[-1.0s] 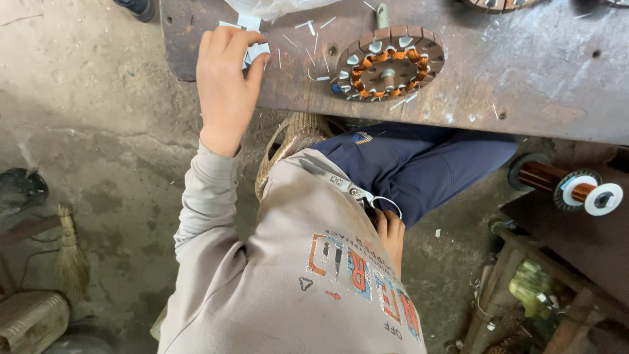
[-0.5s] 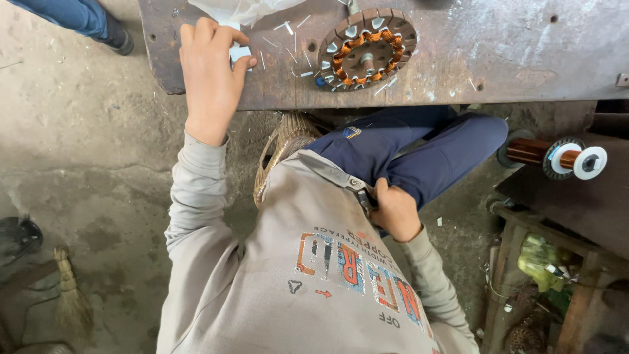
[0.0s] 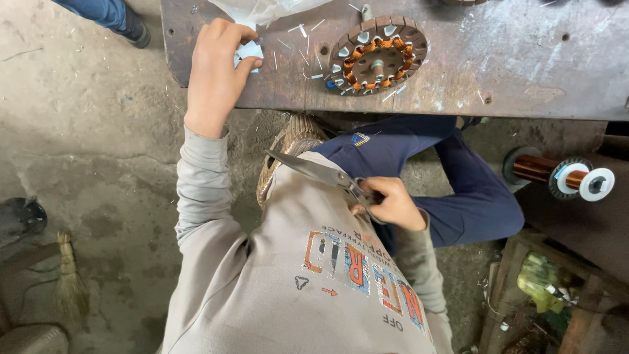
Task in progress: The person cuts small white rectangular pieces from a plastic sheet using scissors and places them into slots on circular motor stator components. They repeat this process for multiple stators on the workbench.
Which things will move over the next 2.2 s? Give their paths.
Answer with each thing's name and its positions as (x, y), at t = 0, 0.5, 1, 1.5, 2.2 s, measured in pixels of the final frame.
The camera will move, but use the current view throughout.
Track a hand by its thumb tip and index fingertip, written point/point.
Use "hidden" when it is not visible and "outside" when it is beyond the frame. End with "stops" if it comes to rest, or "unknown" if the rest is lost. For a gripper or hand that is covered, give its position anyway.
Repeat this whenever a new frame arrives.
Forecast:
large metal scissors: (334, 178) (309, 130) (308, 122) stops
small white plastic piece: (250, 49) (237, 35) (283, 89) (286, 95) (283, 96)
left hand: (258, 62)/(251, 42) (242, 38)/(236, 33) (279, 89)/(275, 72) (289, 101)/(287, 89) (286, 101)/(284, 89)
right hand: (353, 213)/(363, 194) (313, 172)/(320, 169) (303, 170)/(315, 150) (295, 166)/(315, 140) (308, 148)/(325, 149)

